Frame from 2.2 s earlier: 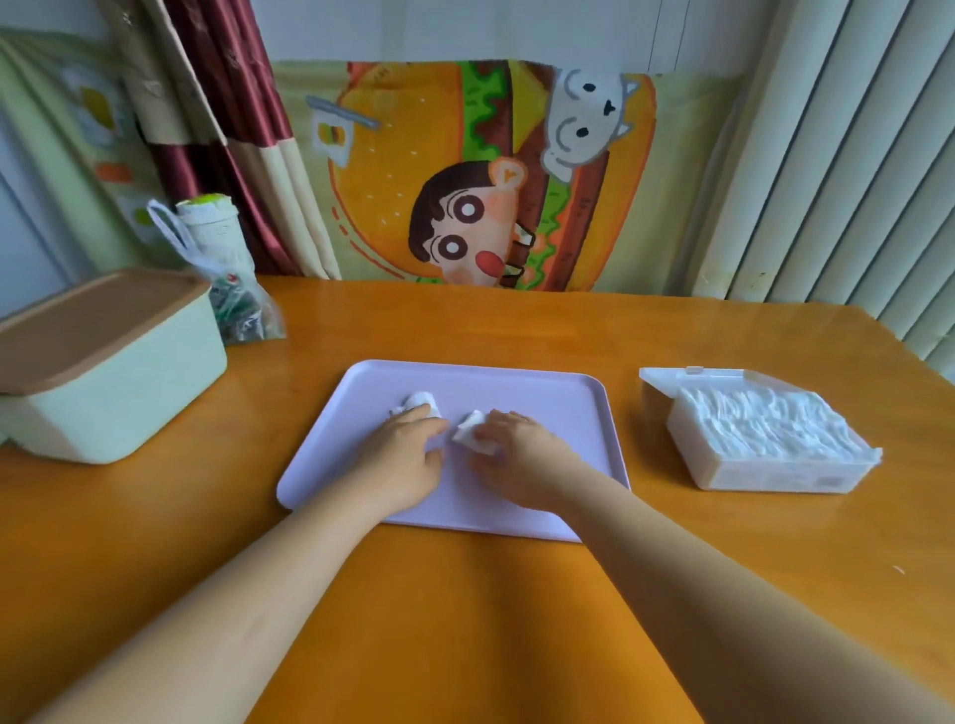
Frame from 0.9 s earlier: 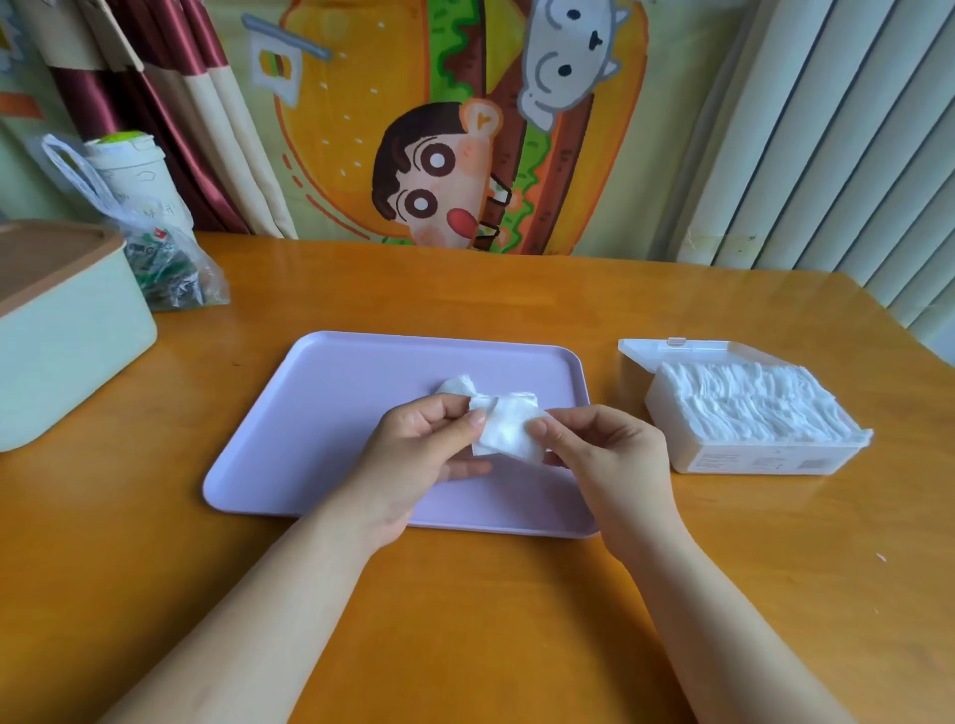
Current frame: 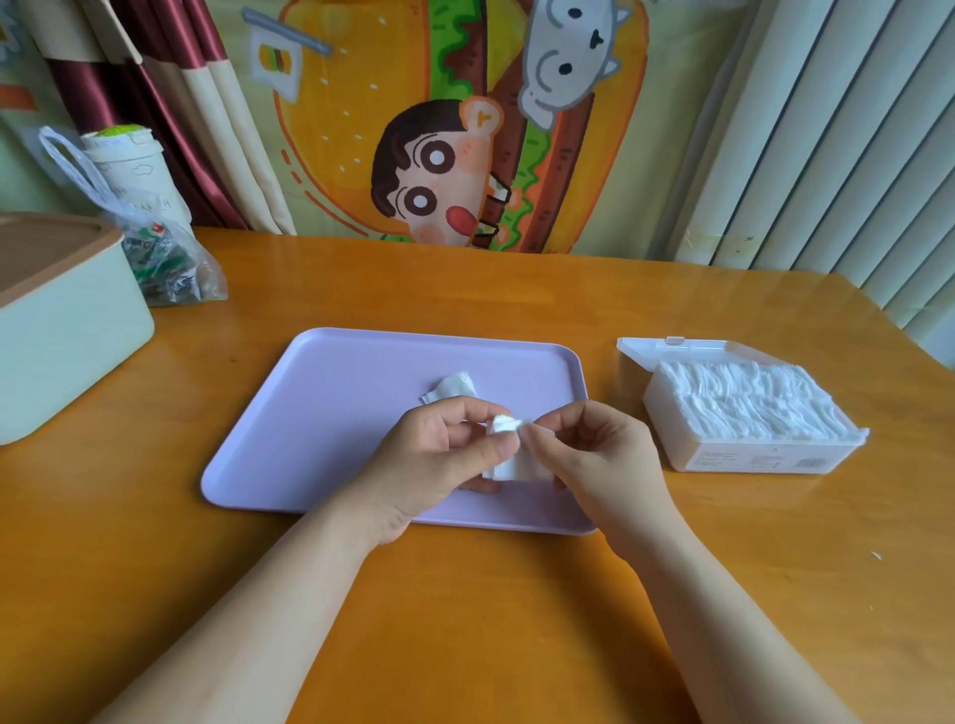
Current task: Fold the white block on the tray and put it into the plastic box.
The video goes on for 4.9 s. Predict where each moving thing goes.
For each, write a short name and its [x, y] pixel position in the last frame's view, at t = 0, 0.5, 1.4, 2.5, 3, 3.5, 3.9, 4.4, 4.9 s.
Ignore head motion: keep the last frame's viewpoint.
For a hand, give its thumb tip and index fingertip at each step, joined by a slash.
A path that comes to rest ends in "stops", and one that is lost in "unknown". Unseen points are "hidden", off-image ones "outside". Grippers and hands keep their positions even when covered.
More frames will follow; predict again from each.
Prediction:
white cotton pad: [515, 449] [535, 424] [552, 418] [546, 422] [558, 417] [550, 417] [531, 435] [514, 444] [522, 443]
white cotton pad: [451, 390] [451, 390] [505, 428] [482, 429] [498, 441] [498, 432] [517, 442] [511, 446] [520, 446]
left hand: [509, 436]/[511, 422] [463, 408]/[480, 396] [499, 428]/[490, 410] [470, 426]/[482, 402] [477, 454]/[482, 453] [480, 424]/[477, 409] [502, 437]/[496, 417] [502, 428]/[492, 399] [506, 434]/[504, 418]
right hand: [530, 430]/[540, 444] [541, 419]/[544, 426] [553, 415]/[552, 407] [562, 420]/[557, 408] [575, 414]/[570, 399] [561, 415]/[564, 393] [545, 427]/[529, 413] [526, 434]/[520, 416] [527, 422]/[529, 391]

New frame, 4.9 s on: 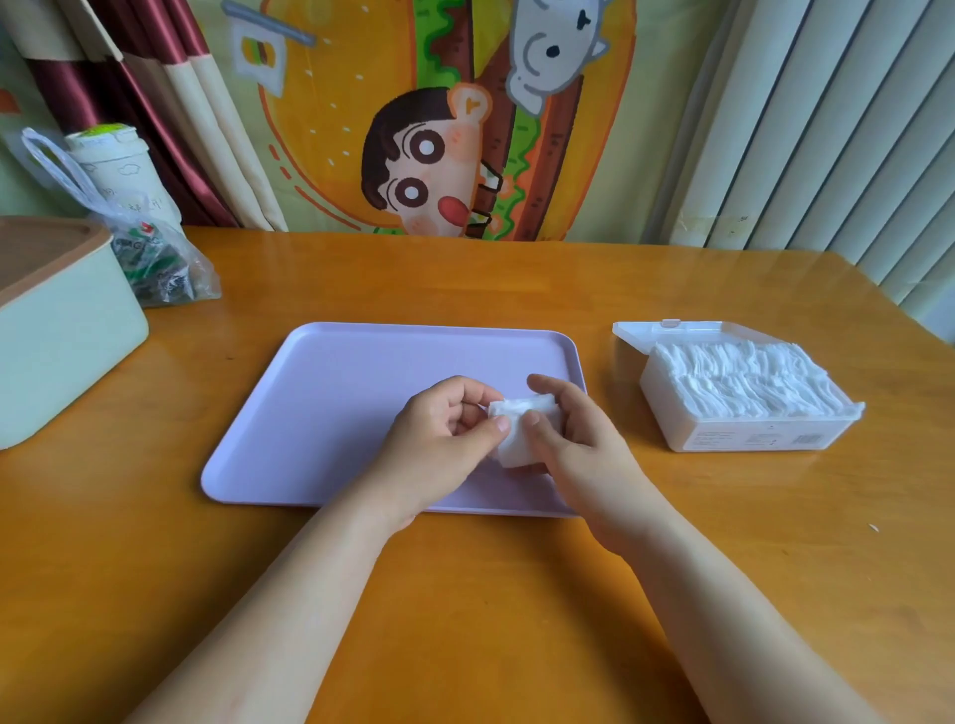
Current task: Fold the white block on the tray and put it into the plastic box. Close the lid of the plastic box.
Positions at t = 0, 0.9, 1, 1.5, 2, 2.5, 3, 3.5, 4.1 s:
white cotton pad: [519, 428] [530, 405] [542, 394] [792, 346] [870, 332] [840, 350] [818, 350] [798, 345] hidden
white cotton pad: [516, 431] [530, 406] [540, 396] [789, 348] [867, 334] [837, 351] [818, 350] [798, 345] hidden
left hand: [503, 421]/[501, 404] [524, 401]/[528, 369] [534, 385]/[545, 358] [760, 342]/[780, 320] [808, 362]/[837, 342] [801, 380]/[788, 381] [796, 375]/[771, 396] [793, 373]/[781, 393] [788, 381]/[781, 404]
right hand: [523, 408]/[525, 377] [541, 389]/[535, 407] [554, 377]/[543, 392] [811, 324]/[811, 343] [881, 313]/[873, 323] [833, 343]/[827, 359] [803, 353]/[849, 379] [809, 371]/[830, 370] [780, 365]/[817, 371]

